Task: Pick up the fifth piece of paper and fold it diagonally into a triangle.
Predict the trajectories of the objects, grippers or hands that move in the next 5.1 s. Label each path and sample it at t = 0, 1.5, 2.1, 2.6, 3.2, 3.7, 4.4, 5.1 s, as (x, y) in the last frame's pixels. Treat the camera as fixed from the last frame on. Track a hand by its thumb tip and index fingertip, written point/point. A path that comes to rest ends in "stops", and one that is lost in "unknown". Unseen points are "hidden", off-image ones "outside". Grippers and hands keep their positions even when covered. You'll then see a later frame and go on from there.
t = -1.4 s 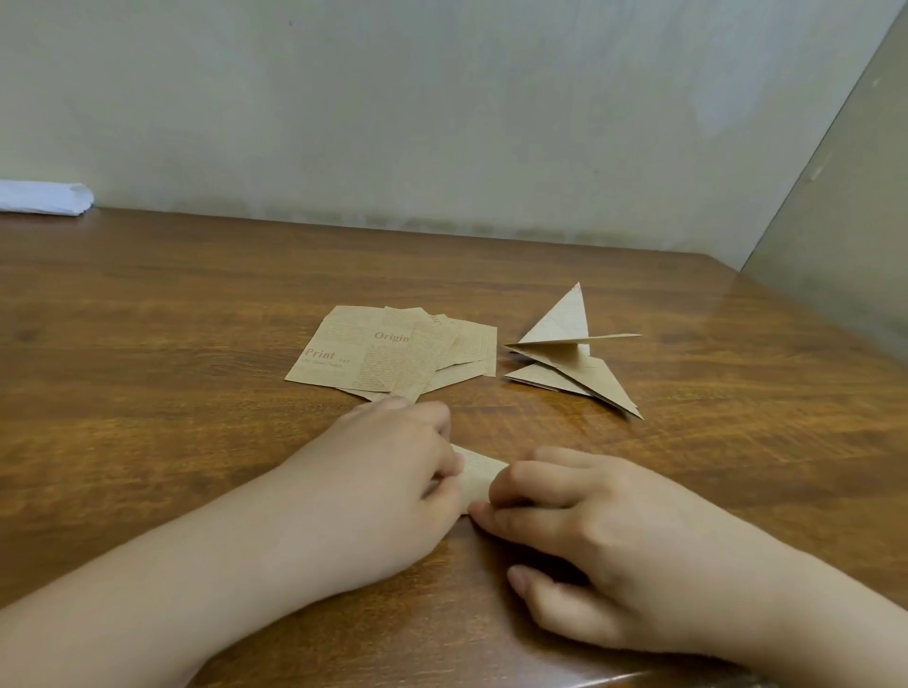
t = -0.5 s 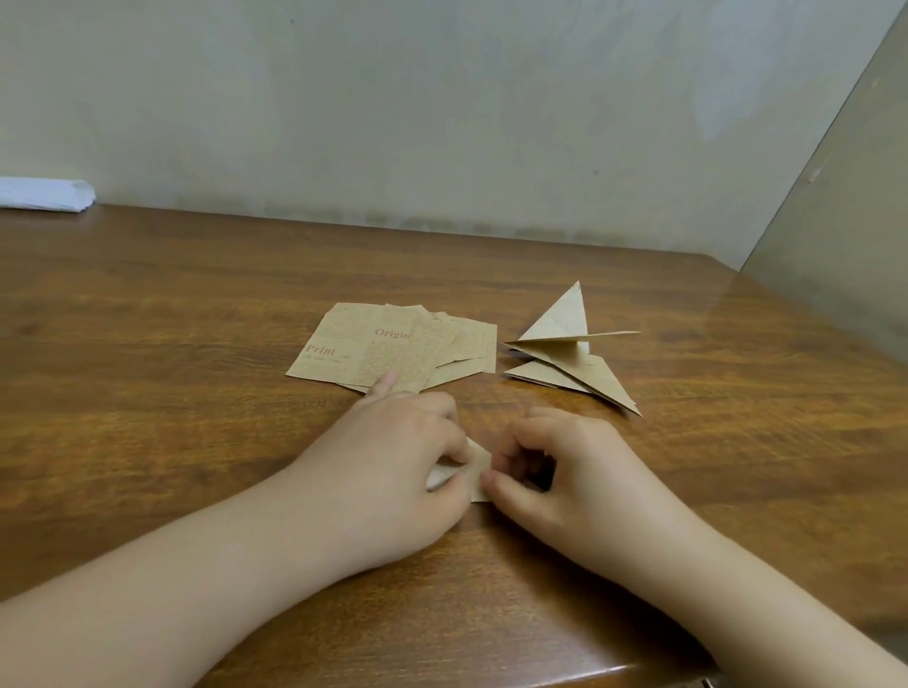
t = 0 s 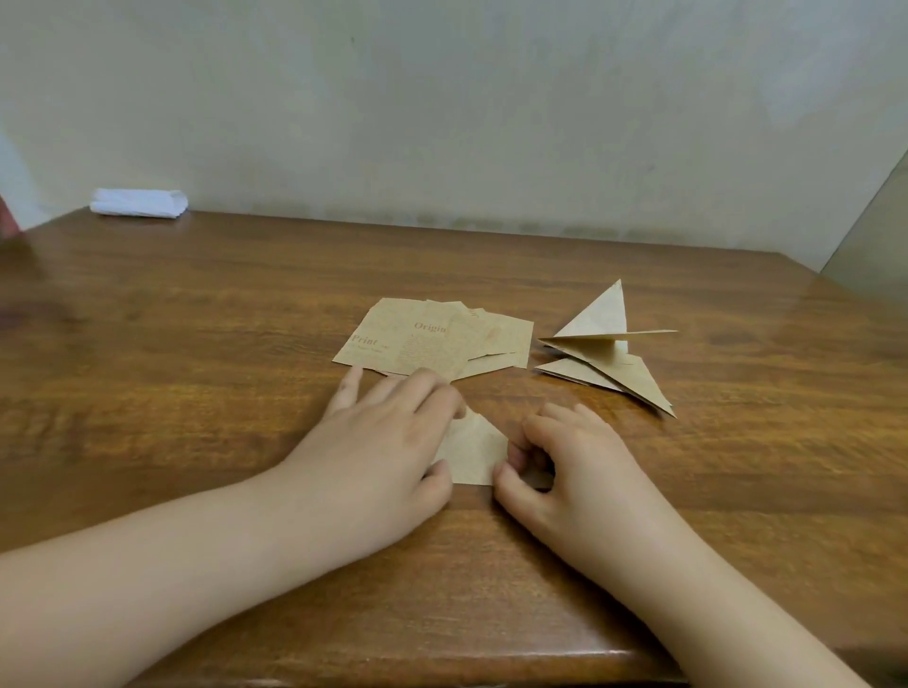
brown printed paper sheet (fifth): (470, 450) (448, 375) (452, 400) (452, 400) (431, 406) (424, 401) (435, 488) (407, 495)
left hand: (459, 440)/(472, 396) (442, 434)/(400, 332) (408, 437)/(424, 411) (407, 439)/(421, 416) (421, 447)/(442, 413) (417, 433)/(435, 410) (459, 504)/(473, 477) (427, 529)/(472, 476)
right hand: (486, 462)/(511, 472) (502, 403)/(509, 351) (496, 387)/(490, 415) (504, 393)/(484, 414) (484, 401)/(474, 430) (462, 419)/(461, 438) (457, 470)/(484, 494) (407, 505)/(433, 520)

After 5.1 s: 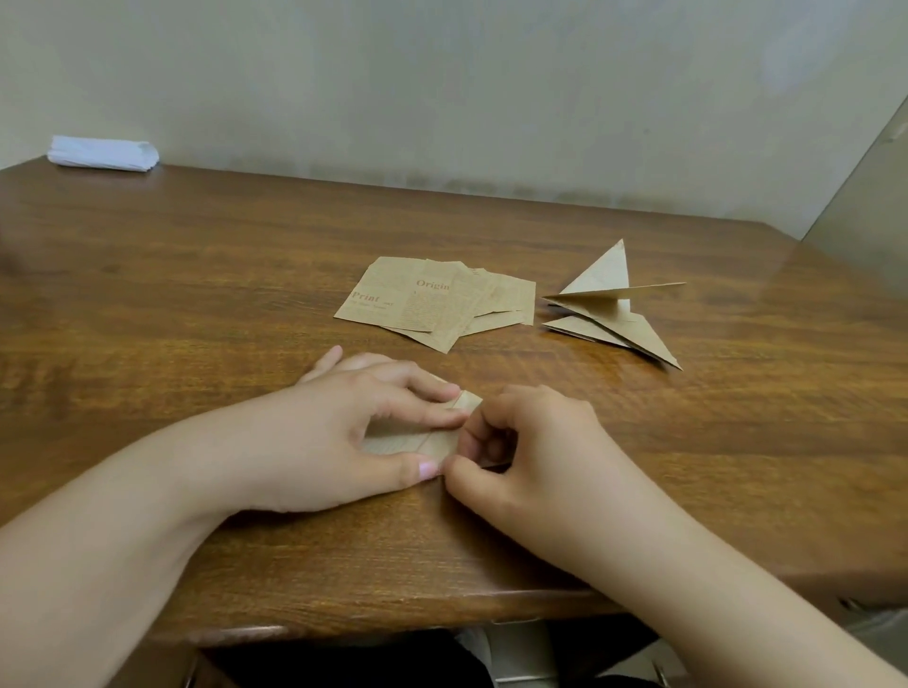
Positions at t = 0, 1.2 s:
brown printed paper sheet (fifth): (430, 441) (474, 435)
left hand: (456, 472)/(493, 423) (498, 485)/(498, 373)
right hand: (430, 452)/(456, 467) (502, 535)/(457, 481)

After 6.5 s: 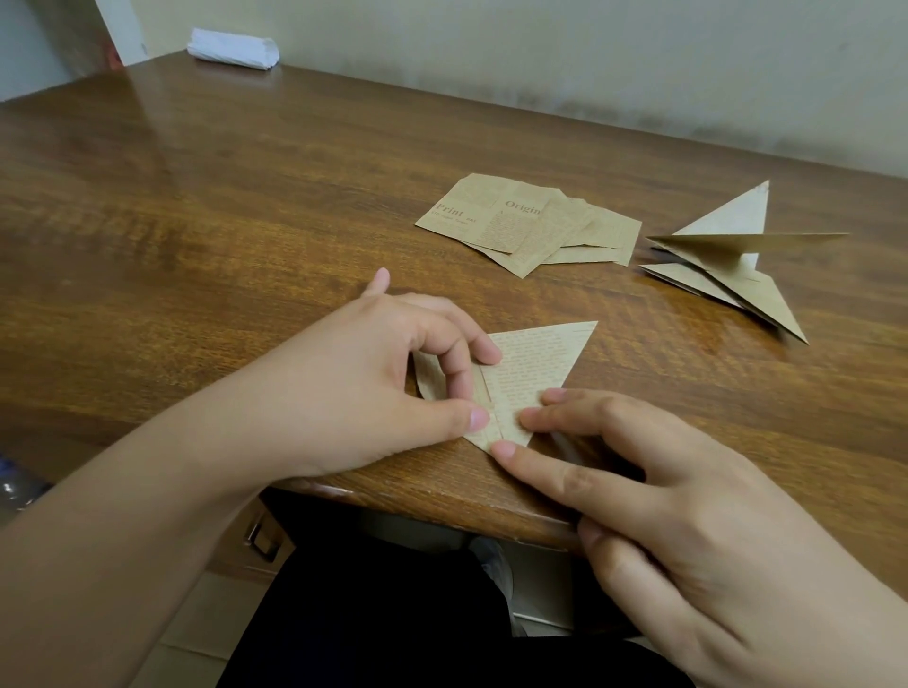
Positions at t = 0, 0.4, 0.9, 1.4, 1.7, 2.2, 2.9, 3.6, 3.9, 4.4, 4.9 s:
brown printed paper sheet (fifth): (511, 379) (512, 379) (513, 377) (490, 383) (490, 388) (489, 393) (488, 442) (499, 421) (497, 420) (509, 427) (514, 435)
left hand: (490, 423)/(470, 417) (496, 409)/(487, 400) (468, 402)/(498, 399) (483, 518)/(490, 477) (455, 489)/(473, 478) (453, 504)/(474, 476) (474, 561)/(489, 447) (485, 417)/(439, 440) (475, 407)/(431, 396) (468, 418)/(518, 398) (489, 421)/(560, 443)
right hand: (581, 488)/(484, 420) (570, 498)/(499, 437) (562, 501)/(494, 433) (558, 526)/(505, 458) (562, 511)/(518, 465) (592, 507)/(540, 479) (573, 575)/(561, 521) (571, 450)/(581, 483) (567, 442)/(582, 478) (564, 440)/(583, 472) (592, 440)/(624, 457)

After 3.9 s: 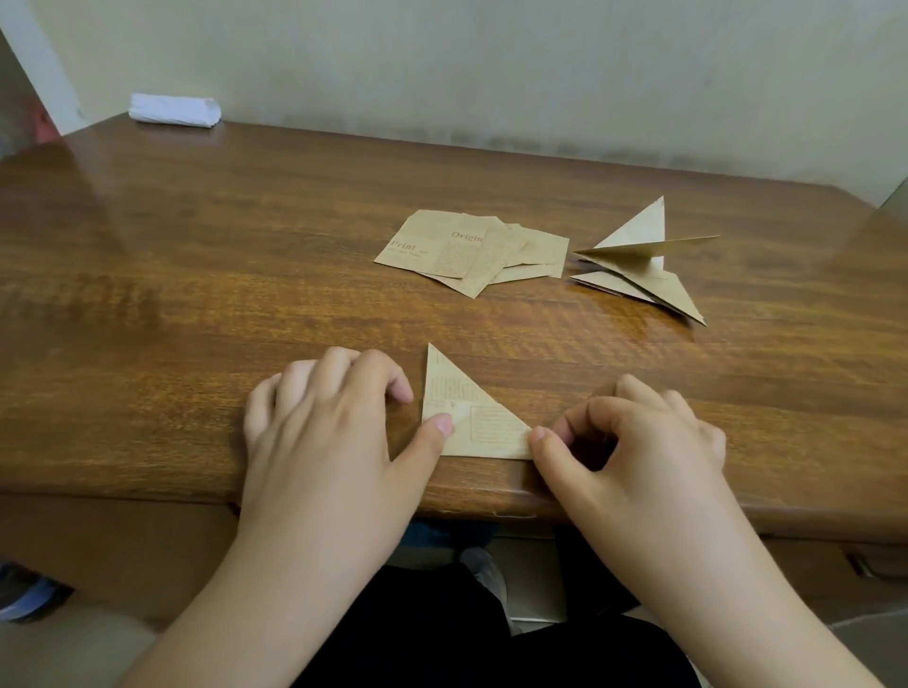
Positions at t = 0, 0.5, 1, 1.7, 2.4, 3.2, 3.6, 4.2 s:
brown printed paper sheet (fifth): (467, 418) (477, 423) (482, 429) (481, 431) (461, 460) (497, 413) (492, 423) (498, 424)
left hand: (447, 409)/(409, 406) (442, 421)/(482, 398) (460, 420)/(518, 428) (464, 425)/(514, 422) (442, 490)/(443, 505) (506, 419)/(517, 416) (451, 429)/(488, 439) (432, 430)/(490, 433)
right hand: (525, 427)/(541, 455) (522, 426)/(541, 451) (544, 423)/(570, 432) (560, 475)/(525, 453) (526, 499)/(533, 484) (501, 425)/(513, 439) (538, 442)/(546, 456) (602, 431)/(615, 442)

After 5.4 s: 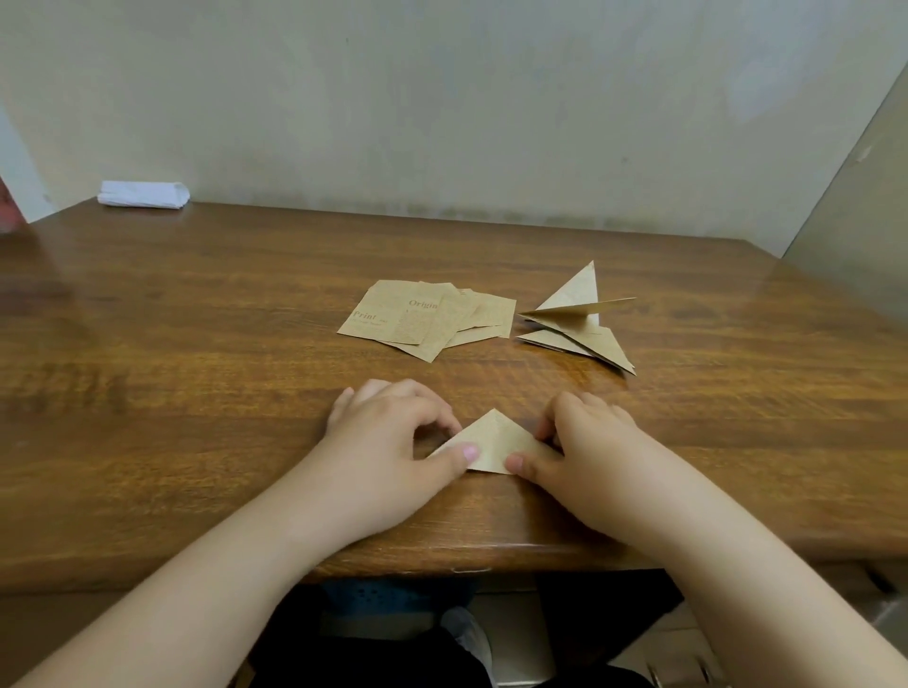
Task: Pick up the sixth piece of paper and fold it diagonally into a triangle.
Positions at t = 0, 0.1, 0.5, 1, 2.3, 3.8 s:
brown printed paper sheet (fifth): (492, 444) (496, 442) (536, 298) (563, 332) (572, 319) (572, 319)
brown printed paper sheet (sixth): (396, 311) (396, 311) (396, 311) (406, 301) (467, 438) (451, 458)
left hand: (478, 431)/(479, 426) (490, 430)/(479, 427) (447, 329)/(444, 317) (435, 343)/(420, 299) (409, 522)/(415, 412) (428, 542)/(424, 484)
right hand: (496, 445)/(527, 414) (496, 446)/(522, 403) (565, 311)/(560, 275) (593, 335)/(574, 338) (534, 492)/(517, 472) (467, 462)/(485, 485)

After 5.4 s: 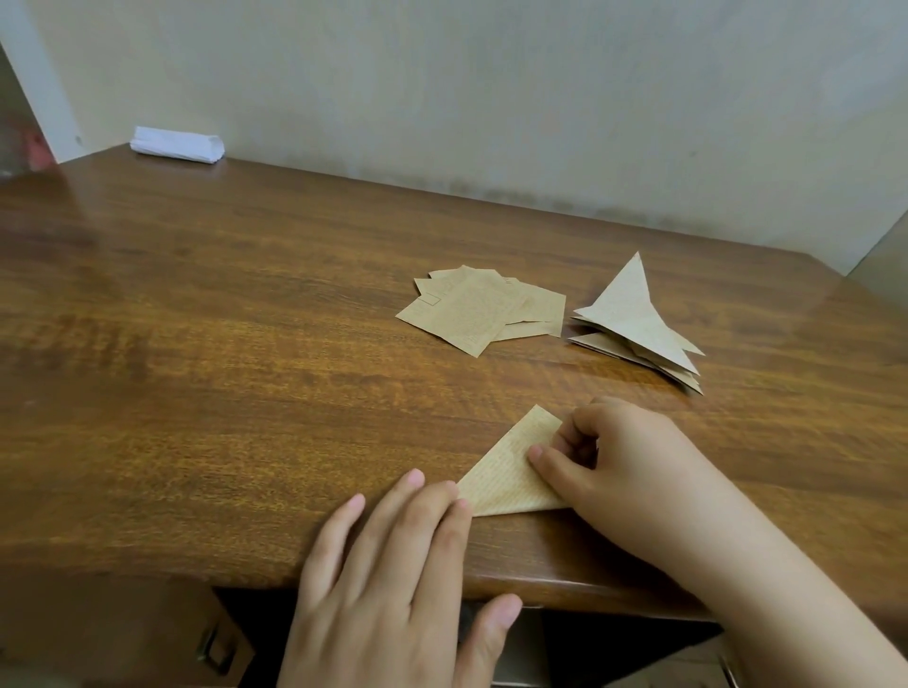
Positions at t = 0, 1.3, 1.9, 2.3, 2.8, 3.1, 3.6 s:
brown printed paper sheet (sixth): (516, 468) outside (609, 680) (615, 683) (622, 662) stops
left hand: (510, 572)/(463, 513) outside/(507, 638) (478, 613)/(470, 595) (547, 627)/(451, 630) (469, 580)/(490, 567) (462, 590)/(479, 601) (486, 611)/(482, 541)
right hand: (520, 434)/(548, 457) outside/(562, 618) (602, 652)/(629, 686) (603, 628)/(632, 671) (627, 624)/(603, 621) stops

